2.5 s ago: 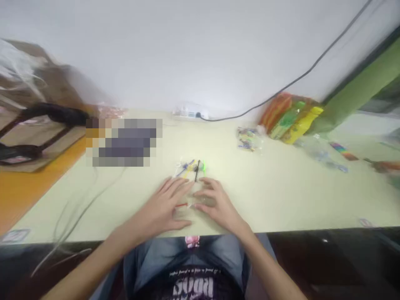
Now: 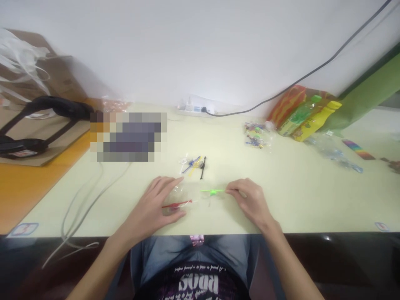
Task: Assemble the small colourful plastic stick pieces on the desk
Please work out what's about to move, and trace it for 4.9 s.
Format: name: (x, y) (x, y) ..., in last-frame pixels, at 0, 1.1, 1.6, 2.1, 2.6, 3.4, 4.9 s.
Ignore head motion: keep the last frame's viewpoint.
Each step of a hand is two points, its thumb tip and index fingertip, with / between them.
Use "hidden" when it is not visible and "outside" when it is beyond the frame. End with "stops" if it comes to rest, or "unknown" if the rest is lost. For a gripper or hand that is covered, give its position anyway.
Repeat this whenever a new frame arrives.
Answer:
green plastic stick piece: (213, 193) (177, 203) stops
black plastic stick piece: (203, 167) (203, 167) (203, 167) (203, 167) (203, 166) (219, 167) (207, 188)
right hand: (229, 188)/(226, 194) (192, 238)/(191, 237) unknown

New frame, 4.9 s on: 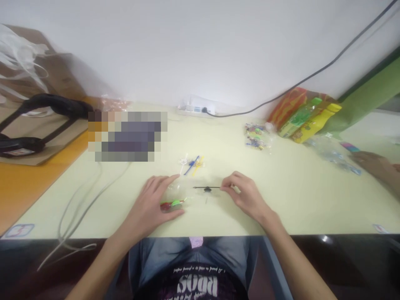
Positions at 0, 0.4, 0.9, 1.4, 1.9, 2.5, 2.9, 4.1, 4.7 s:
black plastic stick piece: (207, 189) (174, 194) stops
yellow plastic stick piece: (198, 164) (198, 164) (198, 164) hidden hidden (201, 157) (203, 156) (226, 163) (210, 168)
right hand: (222, 186)/(223, 191) (191, 189)/(187, 192) (188, 190)/(184, 192) (189, 163)/(188, 162) (196, 164)/(196, 166) (200, 160)/(199, 155) (201, 158)/(203, 154) (227, 165)/(230, 156) (215, 169)/(212, 165)

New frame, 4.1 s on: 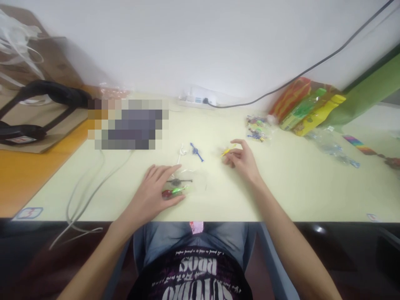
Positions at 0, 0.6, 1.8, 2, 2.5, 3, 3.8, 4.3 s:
yellow plastic stick piece: (226, 152) (211, 158) (223, 162) (222, 165) (227, 165) (229, 166) (175, 185) (175, 181)
right hand: (227, 155)/(230, 146) (215, 159)/(212, 156) (218, 163)/(214, 160) (221, 167)/(218, 157) (232, 165)/(228, 163) (242, 168)/(240, 170) (185, 184)/(182, 184) (201, 156)/(202, 157)

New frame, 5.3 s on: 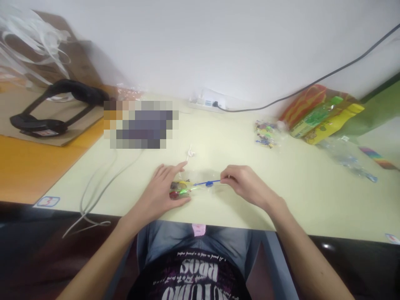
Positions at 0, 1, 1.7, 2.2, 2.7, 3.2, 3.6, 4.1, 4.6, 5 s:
green plastic stick piece: (183, 193) (183, 193) (183, 193) (183, 193) (183, 193) (183, 193) (183, 193) (183, 193) (192, 184) (218, 177)
yellow plastic stick piece: (181, 185) (181, 185) (181, 185) (181, 185) (181, 185) (181, 185) (181, 185) (181, 185) (193, 172) (216, 165)
blue plastic stick piece: (209, 182) (184, 186) (184, 186) (184, 186) (184, 186) (184, 186) (184, 186) (184, 186) (190, 178) (203, 167)
white plastic stick piece: (191, 152) (191, 152) (192, 153) (205, 149) (207, 152) (215, 168) (195, 182) (187, 187) (196, 178) (217, 167)
red plastic stick piece: (174, 195) (174, 195) (174, 195) (174, 195) (174, 195) (174, 195) (174, 195) (174, 195) (184, 186) (215, 191)
clear plastic bag: (190, 185) (190, 186) (191, 185) (191, 184) (191, 184) (190, 184) (186, 185) (184, 185) (194, 178) (211, 176)
left hand: (188, 196)/(187, 165) (189, 195)/(188, 166) (189, 195)/(189, 168) (189, 195)/(188, 167) (189, 195)/(188, 166) (187, 194)/(186, 165) (187, 193)/(186, 164) (188, 193)/(187, 165) (194, 185)/(196, 162) (203, 172)/(196, 149)
right hand: (224, 180)/(222, 186) (206, 157)/(209, 149) (189, 165)/(189, 163) (204, 157)/(210, 153) (215, 153)/(212, 155) (227, 169)/(224, 172) (207, 180)/(206, 182) (197, 187)/(194, 173) (212, 196)/(213, 178) (230, 164)/(222, 174)

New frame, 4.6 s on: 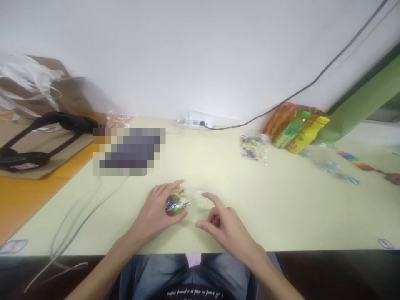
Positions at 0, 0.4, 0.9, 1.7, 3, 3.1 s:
green plastic stick piece: (178, 208) (200, 201) (207, 175) (205, 184) hidden hidden
black plastic stick piece: hidden hidden (193, 179) (190, 191) hidden hidden
yellow plastic stick piece: (177, 197) (191, 192) (196, 171) (192, 180) hidden hidden
blue plastic stick piece: (174, 204) (186, 191) (201, 176) (199, 192) hidden hidden
white plastic stick piece: (183, 202) (199, 190) (201, 167) (198, 177) hidden hidden
red plastic stick piece: (170, 212) (195, 218) (206, 181) (204, 193) hidden hidden
clear plastic bag: (182, 202) (196, 199) (199, 172) (197, 183) (189, 163) (188, 162)
left hand: (182, 208)/(183, 184) (189, 194)/(182, 170) (201, 151)/(203, 154) (197, 160)/(197, 159) (200, 176)/(205, 163) (199, 175)/(205, 162)
right hand: (198, 221)/(201, 200) (213, 184)/(206, 196) (219, 163)/(225, 164) (212, 164)/(208, 163) (204, 163)/(206, 161) (203, 163)/(205, 160)

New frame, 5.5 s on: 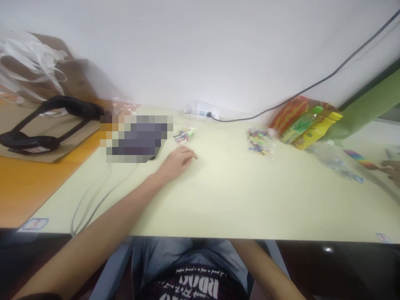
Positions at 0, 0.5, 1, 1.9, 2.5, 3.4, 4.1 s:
clear bag of colourful pieces: (260, 147) (260, 147) (260, 147) (245, 151) (205, 165) stops
left hand: (190, 158)/(197, 161) (190, 158)/(197, 160) (190, 158)/(197, 160) (196, 159)/(201, 158) (207, 174)/(209, 158) stops

